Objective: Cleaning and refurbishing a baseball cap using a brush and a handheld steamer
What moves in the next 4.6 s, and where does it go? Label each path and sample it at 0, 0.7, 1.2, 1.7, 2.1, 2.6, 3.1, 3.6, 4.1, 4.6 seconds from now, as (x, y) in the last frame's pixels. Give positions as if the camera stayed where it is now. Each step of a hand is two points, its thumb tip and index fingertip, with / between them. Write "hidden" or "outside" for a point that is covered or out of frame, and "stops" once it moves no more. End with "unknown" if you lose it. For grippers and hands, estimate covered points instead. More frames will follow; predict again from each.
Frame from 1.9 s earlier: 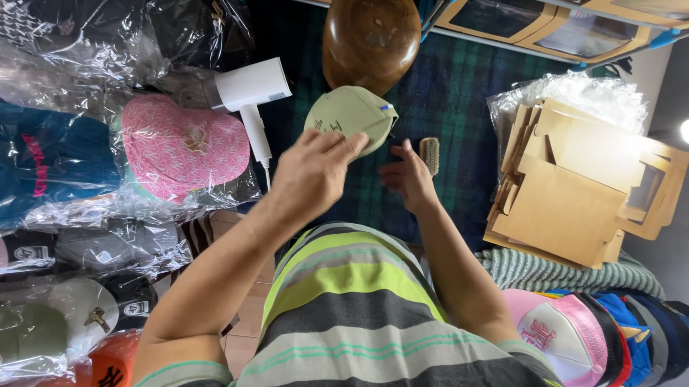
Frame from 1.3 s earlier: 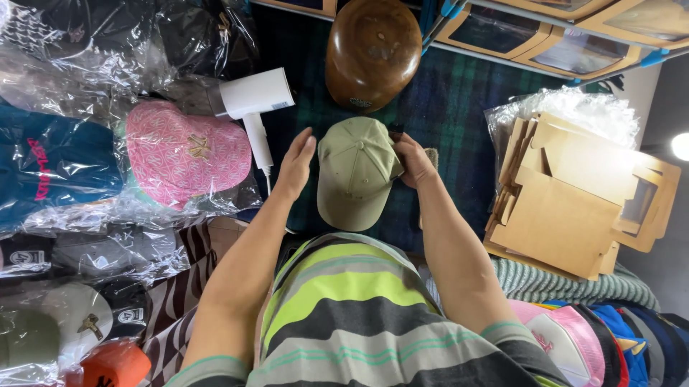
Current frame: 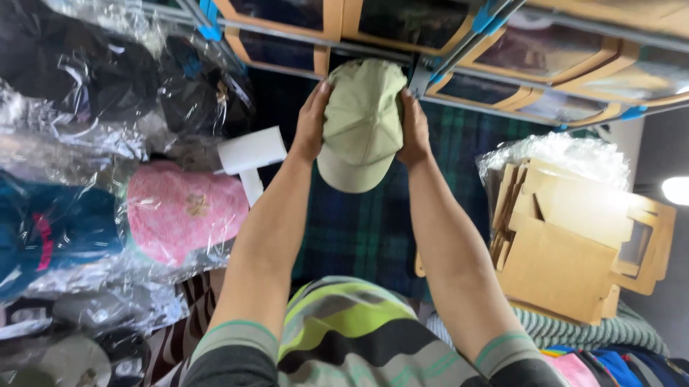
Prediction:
light green baseball cap: (361, 124) (350, 191) (351, 192) (350, 197) (351, 197) (354, 195) (351, 196) (351, 202) stops
wooden bristle brush: (420, 261) (420, 261) (420, 261) (420, 261) (420, 261) (420, 261) (420, 261) (420, 261) (420, 261) (420, 238)
left hand: (329, 79)/(325, 79) (318, 158)/(317, 140) (322, 150)/(326, 134) (325, 157)/(330, 138) (317, 143)/(328, 135) (313, 213)/(312, 202) (300, 202)/(294, 190) (344, 132)/(349, 135) (349, 131)/(349, 146) (302, 213)/(291, 204)
right hand: (405, 92)/(392, 92) (396, 160)/(392, 149) (388, 154)/(385, 144) (386, 155)/(381, 149) (396, 152)/(389, 152) (388, 225)/(391, 211) (402, 213)/(408, 200) (385, 149)/(371, 138) (384, 150)/(367, 145) (414, 245)/(434, 238)

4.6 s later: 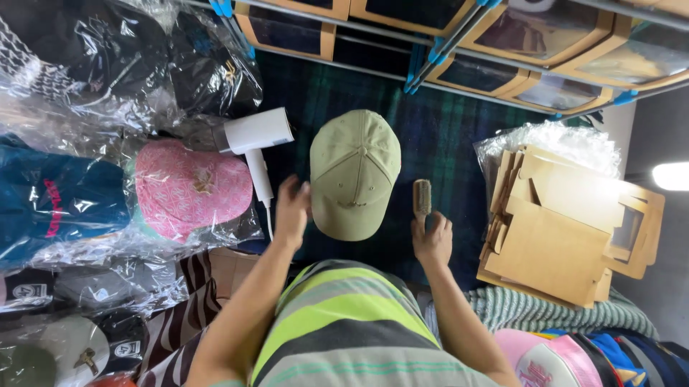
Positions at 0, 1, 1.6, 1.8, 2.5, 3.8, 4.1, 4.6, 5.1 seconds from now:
wooden bristle brush: (422, 207) (402, 108) (417, 162) (413, 169) (396, 115) (343, 110) (393, 131) (369, 109) (301, 139)
left hand: (306, 182)/(295, 176) (321, 203)/(312, 194) (323, 202)/(314, 191) (324, 201)/(313, 190) (321, 203)/(314, 193) (327, 124)/(328, 111) (382, 134)/(379, 134) (352, 113)/(356, 111) (288, 156)/(289, 140)
right hand: (415, 221)/(435, 213) (418, 125)/(417, 115) (420, 187)/(425, 168) (412, 199)/(417, 181) (415, 142)/(412, 130) (363, 184)/(359, 173) (361, 182)/(359, 175) (357, 181)/(358, 170) (358, 181)/(358, 167)

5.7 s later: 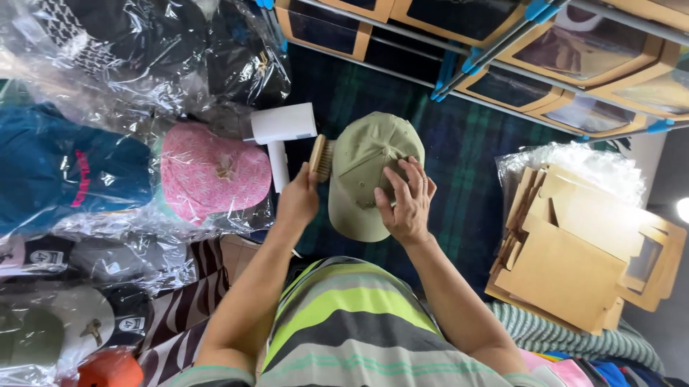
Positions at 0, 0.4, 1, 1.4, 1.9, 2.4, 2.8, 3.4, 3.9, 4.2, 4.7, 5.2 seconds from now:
wooden bristle brush: (319, 162) (317, 170) (315, 176) (344, 123) (396, 95) (378, 99) (327, 170) (336, 213) (338, 227) (339, 204) (421, 232) (446, 224)
left hand: (313, 175)/(306, 164) (312, 187)/(306, 173) (308, 188)/(304, 176) (330, 141)/(326, 124) (381, 95)/(377, 101) (365, 104)/(362, 98) (319, 190)/(316, 175) (330, 225)/(322, 216) (334, 216)/(334, 205) (304, 204)/(334, 209) (331, 211)/(334, 206) (330, 209)/(333, 206)
right hand: (375, 189)/(386, 169) (386, 182)/(406, 155) (385, 184)/(407, 156) (382, 185)/(405, 160) (385, 185)/(402, 160) (388, 175)/(408, 157) (393, 171)/(409, 149) (369, 245)/(363, 224) (369, 246)/(364, 234) (354, 227)/(355, 210) (430, 255)/(436, 247) (453, 247)/(457, 241)

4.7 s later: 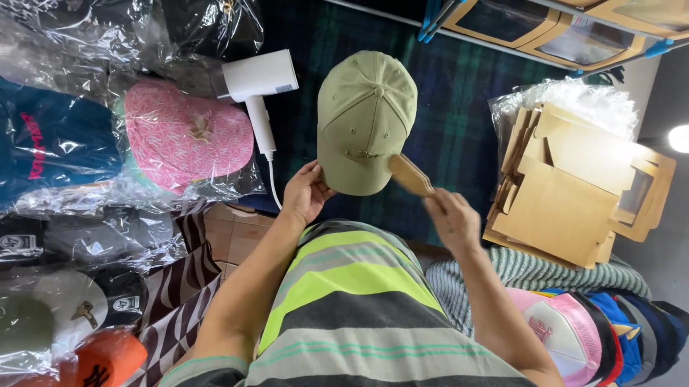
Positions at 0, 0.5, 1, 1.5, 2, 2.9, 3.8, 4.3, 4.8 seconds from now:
wooden bristle brush: (415, 178) (440, 169) (427, 170) (432, 155) (431, 108) (452, 72) (387, 73) (410, 58) (439, 114)
left hand: (319, 166)/(321, 161) (318, 165)/(320, 161) (317, 164)/(320, 160) (322, 167)/(323, 159) (323, 166)/(323, 159) (314, 104)/(303, 84) (337, 70)/(336, 57) (318, 109)/(313, 90) (319, 154)/(312, 131)
right hand: (425, 201)/(430, 192) (448, 192)/(451, 186) (443, 190)/(449, 182) (448, 177)/(454, 174) (436, 147)/(432, 154) (453, 107)/(431, 116) (412, 110)/(412, 90) (431, 73)/(422, 78) (447, 141)/(445, 130)

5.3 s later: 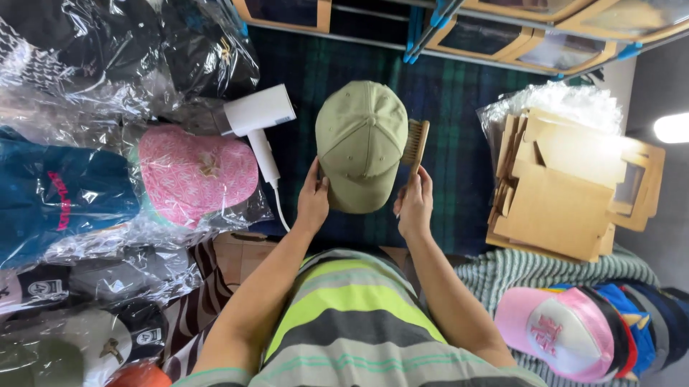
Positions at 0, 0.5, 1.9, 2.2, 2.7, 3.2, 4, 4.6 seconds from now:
wooden bristle brush: (416, 149) (413, 171) (330, 174) (376, 172) (304, 157) (391, 172) (433, 157) (434, 154)
left hand: (324, 179)/(316, 158) (323, 177)/(318, 160) (356, 197)/(354, 190) (355, 191)/(351, 190) (304, 178)/(304, 179) (373, 204)/(373, 188) (315, 156)/(305, 142) (345, 85)/(352, 79)
right hand: (419, 175)/(416, 166) (408, 206)/(415, 196) (350, 213)/(350, 193) (396, 181)/(393, 178) (394, 176)/(393, 175) (372, 205)/(385, 196) (424, 160)/(441, 151) (404, 96)/(390, 88)

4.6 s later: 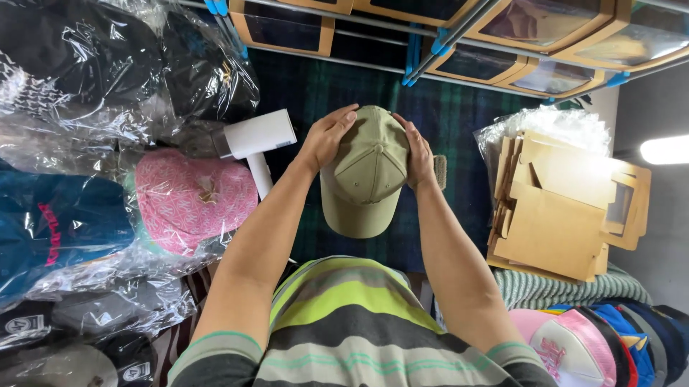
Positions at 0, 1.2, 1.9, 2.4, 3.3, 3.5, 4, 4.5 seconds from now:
white handheld steamer: (258, 141) (258, 141) (260, 140) (215, 54) (384, 82) (397, 89) (387, 94) (387, 95)
left hand: (353, 112)/(358, 104) (361, 104)/(353, 118) (276, 165)/(257, 168) (246, 87)/(246, 104) (349, 113)/(343, 88) (356, 114)/(357, 92) (343, 113)/(342, 95) (343, 113)/(344, 93)
right hand: (411, 122)/(396, 113) (404, 122)/(388, 122) (408, 134)/(401, 121) (403, 138)/(399, 121) (363, 164)/(412, 126) (359, 165)/(413, 128) (371, 167)/(414, 133) (369, 168)/(413, 134)

